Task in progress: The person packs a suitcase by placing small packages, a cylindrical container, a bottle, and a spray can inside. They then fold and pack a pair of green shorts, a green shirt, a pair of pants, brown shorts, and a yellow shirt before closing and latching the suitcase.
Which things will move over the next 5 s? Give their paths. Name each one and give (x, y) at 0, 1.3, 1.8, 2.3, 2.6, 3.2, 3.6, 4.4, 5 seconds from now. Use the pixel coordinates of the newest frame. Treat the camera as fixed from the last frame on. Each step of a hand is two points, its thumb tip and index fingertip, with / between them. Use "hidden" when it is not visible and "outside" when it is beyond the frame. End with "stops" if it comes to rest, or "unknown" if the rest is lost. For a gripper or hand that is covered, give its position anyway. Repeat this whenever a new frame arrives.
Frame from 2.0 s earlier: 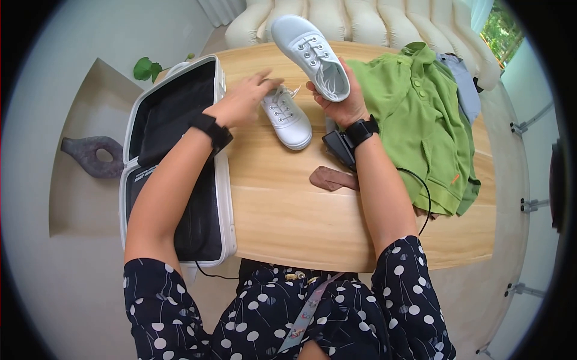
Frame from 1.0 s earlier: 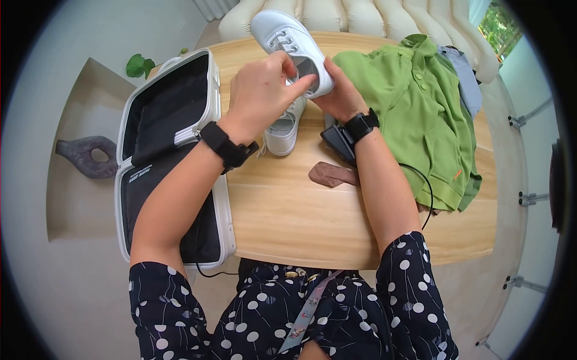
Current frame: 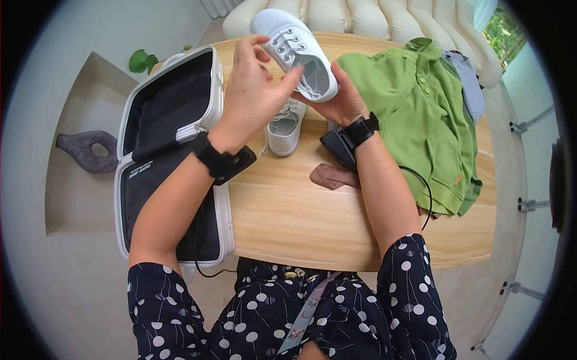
white lace-up sneaker: (296, 54) (291, 58) (276, 70) (322, 49) (319, 58) (295, 91) (289, 99) (166, 81) (118, 101)
white lace-up sneaker: (285, 127) (285, 127) (285, 127) (288, 117) (280, 99) (263, 106) (257, 97) (139, 79) (105, 100)
left hand: (299, 73)/(266, 42) (279, 60)/(265, 37) (287, 55)/(267, 45) (287, 119)/(280, 91) (261, 101)/(266, 99) (257, 100)/(247, 102) (290, 105)/(262, 109) (144, 86)/(139, 91) (108, 112)/(107, 116)
right hand: (337, 56)/(299, 52) (302, 82)/(293, 59) (296, 93)/(289, 58) (348, 54)/(317, 46) (339, 53)/(310, 52) (305, 80)/(305, 85) (306, 89)/(307, 88) (320, 73)/(320, 71) (315, 76)/(317, 73)

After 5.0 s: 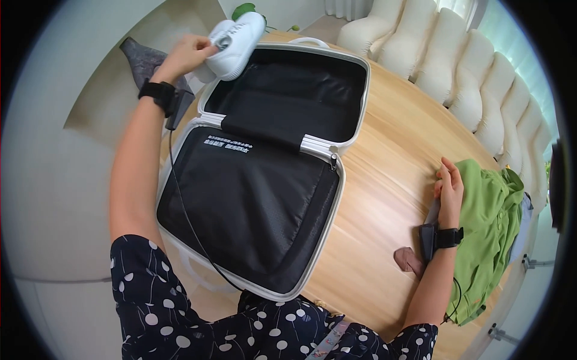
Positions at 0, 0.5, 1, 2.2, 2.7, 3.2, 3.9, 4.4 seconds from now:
white lace-up sneaker: (238, 46) (261, 94) (269, 96) stops
white lace-up sneaker: (219, 34) (244, 81) (244, 90) stops
light green shorts: (484, 191) (484, 191) (484, 191) (484, 191) (484, 191) (469, 198) (420, 281) (414, 296)
left hand: (216, 50)/(210, 53) (239, 90)/(235, 91) (222, 70)/(217, 78) (308, 276)/(332, 246) (331, 267)/(344, 249) outside (374, 309)/(387, 304) (366, 307)/(386, 308)
right hand: (443, 165)/(440, 160) (443, 166)/(440, 160) (442, 167)/(440, 161) (469, 205)/(468, 193) (508, 223)/(508, 218) (495, 192)/(503, 179) (400, 322)/(404, 306) (443, 289)/(446, 281)

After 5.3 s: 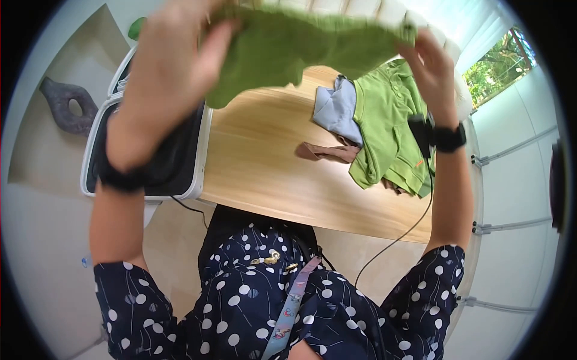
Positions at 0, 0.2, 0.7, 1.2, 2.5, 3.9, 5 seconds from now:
light green shorts: (293, 47) (284, 118) (276, 124) (279, 128) (297, 114) (294, 109) (250, 134)
left hand: (221, 23)/outside (255, 180)/(272, 162) (271, 197)/(271, 169) (263, 203)/(271, 189) (299, 173)/(306, 160) (280, 94)/(282, 84) (232, 174)/(248, 151)
right hand: (398, 47)/(398, 35) (367, 144)/(356, 136) (331, 182)/(319, 163) (337, 188)/(326, 178) (355, 185)/(354, 176) (349, 87)/(343, 53) (297, 207)/(284, 185)

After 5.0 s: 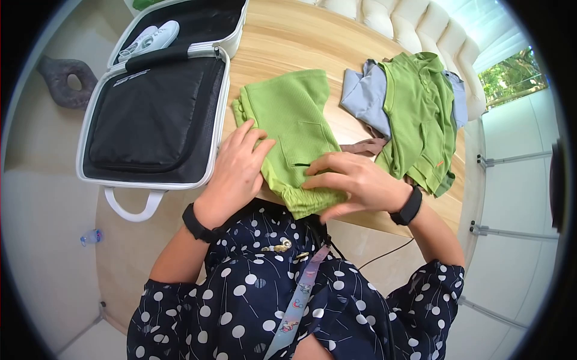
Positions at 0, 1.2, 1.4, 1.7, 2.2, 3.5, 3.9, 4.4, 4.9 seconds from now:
light green shorts: (291, 137) (330, 140) stops
light green sleeveless hoodie: (417, 119) (417, 119) (411, 117) (409, 112) (413, 143) (418, 141) (431, 139) (430, 134) (498, 131)
left hand: (252, 165)/(271, 141) (287, 168)/(291, 144) (288, 166)/(288, 143) (286, 165)/(289, 142) (366, 157)/(379, 131) (386, 143)/(384, 128) (424, 105)/(414, 100) (425, 97)/(429, 99) unknown
right hand: (324, 209)/(313, 185) (421, 69)/(427, 68) (432, 68)/(445, 75) (433, 65)/(439, 65) (429, 190)/(419, 174) (456, 167)/(445, 160) (468, 170)/(463, 166) (485, 144)/(476, 140) unknown

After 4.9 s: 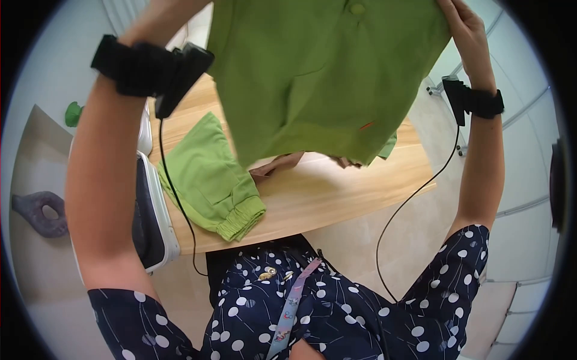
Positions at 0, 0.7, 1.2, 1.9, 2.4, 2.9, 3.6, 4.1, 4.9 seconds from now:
light green sleeveless hoodie: (320, 76) (339, 77) (300, 116) (299, 134) (298, 133) (316, 83) (359, 30) (335, 109) (317, 160)
left hand: outside outside (243, 31)/(238, 19) (229, 178)/(239, 161) (229, 168)/(237, 157) (208, 50)/(230, 47) unknown
right hand: outside (427, 33)/(420, 28) (365, 37)/(370, 29) (354, 187)/(356, 175) (354, 182)/(350, 172) (418, 92)/(406, 85) unknown

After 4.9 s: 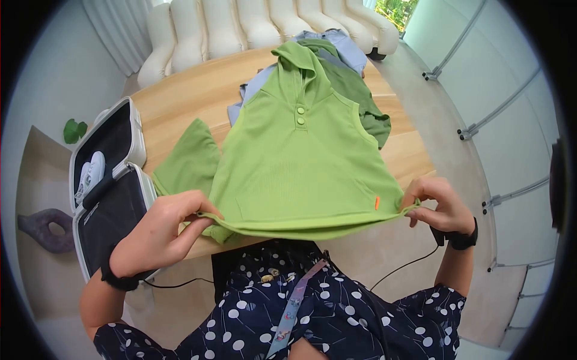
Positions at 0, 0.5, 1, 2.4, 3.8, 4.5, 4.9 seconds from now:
light green sleeveless hoodie: (302, 157) (300, 117) (298, 91) (304, 142) stops
left hand: (202, 220)/(214, 217) (199, 90)/(203, 93) (241, 71)/(243, 52) (245, 65)/(240, 64) (289, 117)/(290, 110) (296, 127)/(298, 120) (285, 82)/(281, 84)
right hand: (407, 213)/(409, 205) (405, 95)/(403, 93) (352, 58)/(356, 48) (359, 70)/(359, 70) (357, 117)/(356, 114) (338, 129)/(336, 120) (319, 76)/(322, 74)

